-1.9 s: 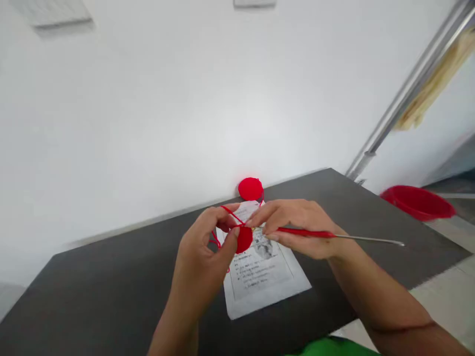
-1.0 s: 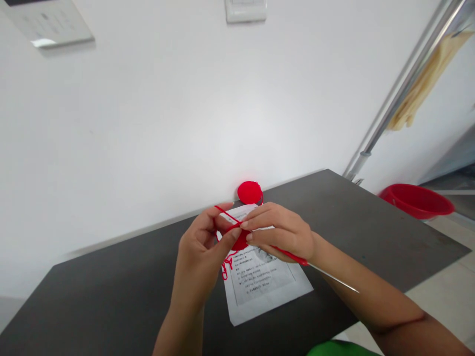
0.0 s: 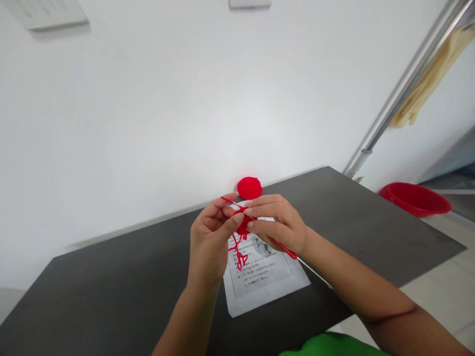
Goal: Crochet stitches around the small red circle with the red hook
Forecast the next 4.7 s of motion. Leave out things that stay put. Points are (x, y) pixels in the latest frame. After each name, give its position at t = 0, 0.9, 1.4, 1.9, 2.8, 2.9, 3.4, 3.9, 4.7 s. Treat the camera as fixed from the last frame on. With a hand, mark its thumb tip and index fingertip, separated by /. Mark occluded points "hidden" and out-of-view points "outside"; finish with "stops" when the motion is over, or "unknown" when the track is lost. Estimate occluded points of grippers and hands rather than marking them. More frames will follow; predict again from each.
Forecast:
red-handled crochet hook: (286, 251) (275, 249) (293, 231) (303, 236) (292, 223) (292, 224) (288, 226) (276, 241) (297, 248)
small red crocheted circle: (243, 223) (238, 219) (232, 216) (239, 218) (232, 225) (232, 227) (238, 227) (236, 227) (214, 233)
left hand: (246, 212)/(236, 196) (240, 210)/(230, 193) (231, 211)/(229, 212) (235, 214)/(238, 210) (237, 215)/(237, 205) (238, 215)/(237, 204) (242, 215)/(238, 194) (246, 219)/(246, 204) (224, 221)/(234, 203)
right hand: (250, 229)/(247, 226) (243, 227)/(240, 225) (253, 224)/(247, 224) (261, 227)/(257, 231) (250, 223)/(247, 225) (248, 224)/(247, 228) (245, 222)/(242, 224) (240, 230)/(239, 228) (248, 241)/(242, 241)

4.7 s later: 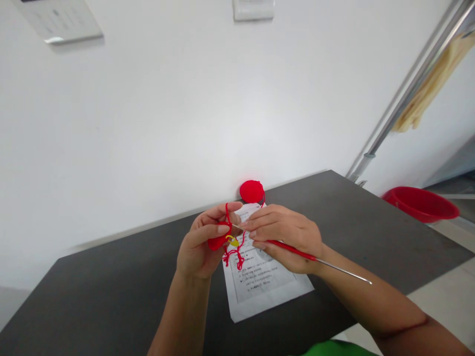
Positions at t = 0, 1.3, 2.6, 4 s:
red-handled crochet hook: (301, 253) (310, 216) (300, 221) (300, 221)
small red crocheted circle: (219, 237) (244, 224) (239, 228) (238, 227)
left hand: (229, 226)/(238, 207) (249, 229)/(249, 210) (250, 224)/(243, 206) (248, 225)/(243, 206)
right hand: (253, 245)/(247, 246) (267, 220)/(264, 219) (256, 226)/(254, 223) (257, 227)/(254, 226)

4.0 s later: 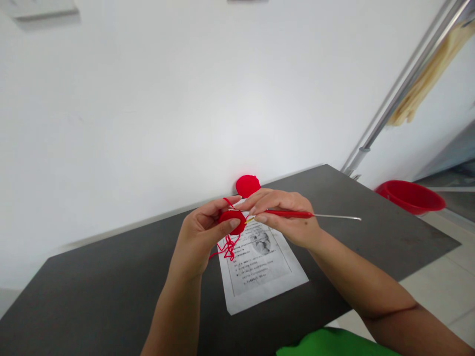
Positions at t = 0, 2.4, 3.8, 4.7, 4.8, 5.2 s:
red-handled crochet hook: (297, 214) (256, 198) (273, 200) (283, 211) stops
left hand: (244, 218)/(238, 200) (240, 210)/(241, 208) (240, 210)/(237, 197) (242, 214)/(240, 197) stops
right hand: (253, 220)/(249, 219) (238, 201)/(235, 201) (243, 202)/(242, 205) (246, 213)/(242, 212) stops

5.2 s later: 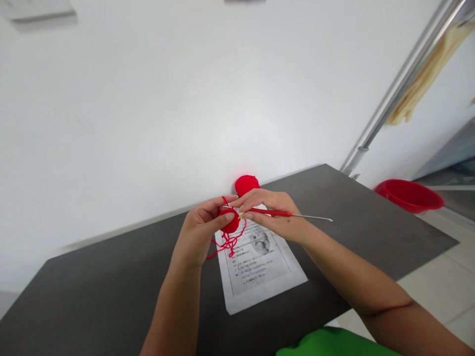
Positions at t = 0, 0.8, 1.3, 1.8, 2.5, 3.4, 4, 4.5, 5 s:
red-handled crochet hook: (278, 213) (278, 213) (280, 212) (281, 215) (293, 208) (289, 243) (267, 242) (279, 225) (290, 198)
small red crocheted circle: (229, 221) (229, 220) (224, 217) (224, 227) (229, 231) (230, 224) (236, 214) (226, 209) (232, 217)
left hand: (239, 215)/(237, 198) (240, 213)/(237, 198) (232, 212)/(231, 197) (229, 217)/(228, 199) (232, 221)/(233, 204) (232, 220)/(238, 226) (236, 208)/(226, 189) (222, 206)/(225, 194) (231, 210)/(230, 198)
right hand: (243, 216)/(239, 214) (241, 216)/(239, 214) (242, 218)/(239, 217) (243, 221)/(239, 218) (256, 223)/(253, 226) (246, 229)/(237, 231) (240, 223)/(236, 221) (243, 216)/(240, 217) (251, 208)/(252, 212)

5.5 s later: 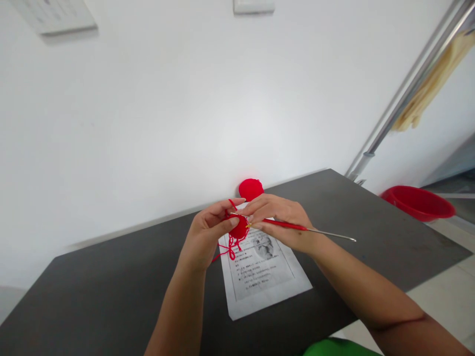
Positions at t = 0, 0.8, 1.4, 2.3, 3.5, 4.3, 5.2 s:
red-handled crochet hook: (292, 225) (272, 243) (294, 237) (314, 245) (298, 215) (305, 213) (308, 242)
small red crocheted circle: (237, 226) (239, 220) (230, 234) (222, 234) (243, 232) (240, 240) (243, 233)
left hand: (244, 218)/(243, 202) (248, 216)/(245, 196) (241, 226)/(246, 204) (231, 231)/(239, 215) (245, 221)/(241, 206) (241, 228)/(242, 214) (240, 225)/(243, 231)
right hand: (252, 224)/(248, 229) (242, 227)/(241, 227) (249, 235)/(247, 234) (265, 249)/(260, 252) (260, 221)/(260, 220) (270, 230)/(269, 230) (258, 237)/(255, 241)

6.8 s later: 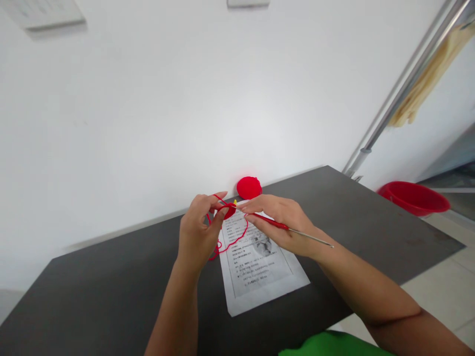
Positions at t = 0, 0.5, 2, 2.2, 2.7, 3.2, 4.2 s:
red-handled crochet hook: (281, 225) (288, 201) (282, 221) (283, 224) (271, 238) (277, 235) (295, 217)
small red crocheted circle: (227, 211) (237, 223) (230, 221) (229, 218) (228, 228) (223, 234) (224, 233)
left hand: (223, 208)/(224, 210) (236, 215)/(236, 208) (240, 216)/(233, 197) (237, 211)/(229, 192) (238, 221)/(238, 202) (235, 226)/(238, 205) (235, 229)/(230, 218)
right hand: (248, 220)/(242, 217) (255, 210)/(252, 213) (250, 224)/(241, 223) (248, 220)/(239, 220) (240, 233)/(234, 229) (243, 234)/(233, 231) (265, 222)/(257, 219)

